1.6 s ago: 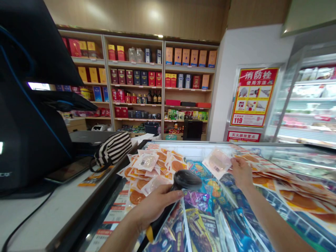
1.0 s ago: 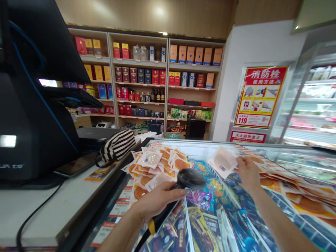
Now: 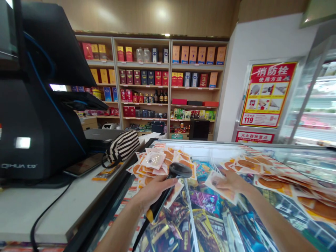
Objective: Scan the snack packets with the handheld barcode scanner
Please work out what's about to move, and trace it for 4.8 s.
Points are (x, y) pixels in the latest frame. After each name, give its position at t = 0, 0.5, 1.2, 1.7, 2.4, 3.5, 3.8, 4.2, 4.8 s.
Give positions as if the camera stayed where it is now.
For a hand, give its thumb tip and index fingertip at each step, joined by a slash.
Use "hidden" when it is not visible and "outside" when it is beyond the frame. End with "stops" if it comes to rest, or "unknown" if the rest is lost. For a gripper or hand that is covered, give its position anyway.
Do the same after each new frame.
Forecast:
black and yellow barcode scanner: (171, 182) (173, 182) (176, 185) (154, 172) hidden (176, 182) (183, 195) (186, 196) (186, 192)
orange and white snack packet: (227, 168) (223, 169) (224, 168) (218, 167) (178, 172) (201, 192) stops
orange and white snack packet: hidden hidden hidden hidden hidden (251, 165) (225, 171) (226, 172) (237, 170)
left hand: (177, 178)/(176, 188) (178, 175)/(180, 184) (182, 180)/(185, 188) (160, 164)/(159, 173) unknown

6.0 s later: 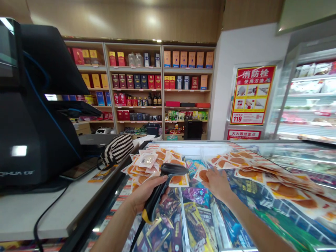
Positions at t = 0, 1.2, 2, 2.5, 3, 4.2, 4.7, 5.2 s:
black and yellow barcode scanner: (164, 182) (173, 188) (156, 186) (118, 187) (122, 187) (165, 194) (171, 188) (164, 186)
orange and white snack packet: (204, 175) (218, 168) (213, 168) (171, 177) (161, 179) stops
left hand: (167, 176)/(168, 185) (177, 181)/(180, 190) (160, 177)/(162, 185) (123, 177)/(125, 185) (128, 180)/(129, 188) (168, 184)/(169, 195) (174, 180)/(177, 188) (165, 176)/(169, 186)
right hand: (205, 182)/(206, 177) (228, 168)/(226, 170) (222, 169)/(220, 169) (178, 175)/(174, 168) (197, 170)/(192, 162) (218, 169)/(218, 167) unknown

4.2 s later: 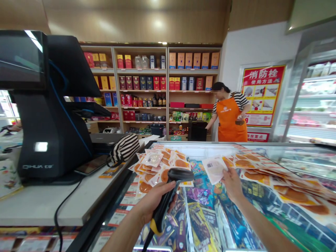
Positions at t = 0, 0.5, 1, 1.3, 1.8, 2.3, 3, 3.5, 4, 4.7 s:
black and yellow barcode scanner: (172, 190) (177, 185) (170, 183) (142, 177) (116, 187) (133, 186) (164, 184) (162, 186) (149, 189) (153, 190)
orange and white snack packet: (215, 169) (216, 169) (217, 168) (207, 167) (166, 177) (167, 174) hidden hidden hidden hidden
orange and white snack packet: hidden hidden hidden hidden hidden hidden (243, 165) (238, 172) (224, 168) (205, 164)
left hand: (174, 181)/(175, 192) (180, 177)/(183, 185) (172, 173)/(175, 183) (146, 168)/(148, 177) (122, 176)/(126, 183) (139, 177)/(140, 186) (170, 176)/(169, 187) (168, 178)/(168, 189) (155, 179)/(155, 189) (157, 181)/(157, 191)

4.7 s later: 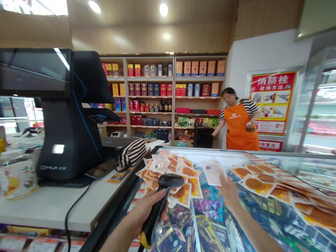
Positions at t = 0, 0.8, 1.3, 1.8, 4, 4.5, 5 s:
black and yellow barcode scanner: (163, 198) (175, 196) (173, 195) (159, 193) (186, 199) (194, 191) (190, 187)
orange and white snack packet: (214, 173) (216, 174) (217, 175) (217, 175) (229, 175) (231, 175) (232, 174)
left hand: (166, 189)/(166, 200) (178, 187)/(180, 197) (177, 184)/(181, 195) (163, 183)/(165, 192) (188, 189)/(191, 198) (197, 182)/(201, 192) (192, 180)/(195, 187)
right hand: (221, 176)/(218, 174) (223, 178)/(222, 175) (224, 179)/(222, 176) (221, 178)/(219, 175) (231, 179)/(230, 172) unknown

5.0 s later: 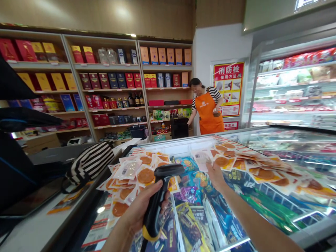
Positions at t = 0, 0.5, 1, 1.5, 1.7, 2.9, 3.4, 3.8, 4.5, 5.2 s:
black and yellow barcode scanner: (160, 190) (119, 194) (74, 233) (143, 207) (163, 196) (156, 199) (152, 199) (113, 216) (168, 174) (181, 180)
orange and white snack packet: (204, 160) (180, 162) (151, 177) hidden hidden hidden hidden hidden hidden hidden
orange and white snack packet: hidden hidden hidden hidden (222, 162) (203, 161) (201, 162) (194, 165) (178, 171) (146, 169)
left hand: (161, 182)/(166, 188) (126, 181)/(129, 189) (87, 213)/(92, 224) (151, 193)/(152, 206) (169, 184)/(169, 194) (159, 186)/(163, 196) (157, 189)/(160, 197) (121, 200)/(123, 208) (171, 170)/(172, 167) (141, 176)/(140, 171)
right hand: (206, 163)/(204, 156) (184, 168)/(181, 164) (153, 183)/(149, 174) (216, 170)/(211, 159) (226, 167)/(218, 163) (209, 162)/(208, 158) (208, 164)/(205, 158) unknown

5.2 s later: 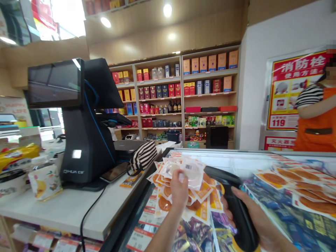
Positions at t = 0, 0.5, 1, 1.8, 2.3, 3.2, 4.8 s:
black and yellow barcode scanner: (233, 197) (234, 200) (227, 197) (262, 186) outside (209, 186) (190, 182)
orange and white snack packet: (191, 173) (187, 174) (185, 172) (179, 173) (176, 171) stops
left hand: (185, 178)/(184, 173) (181, 178)/(178, 171) (180, 177)/(176, 166) (184, 176)/(176, 165) (215, 201)/(212, 190) (209, 179)/(214, 188) (190, 177)/(196, 186)
right hand: (230, 189)/(225, 200) (230, 190)/(224, 203) (223, 187)/(217, 202) (257, 180)/(257, 191) (335, 196)/outside (222, 176)/(214, 175) unknown

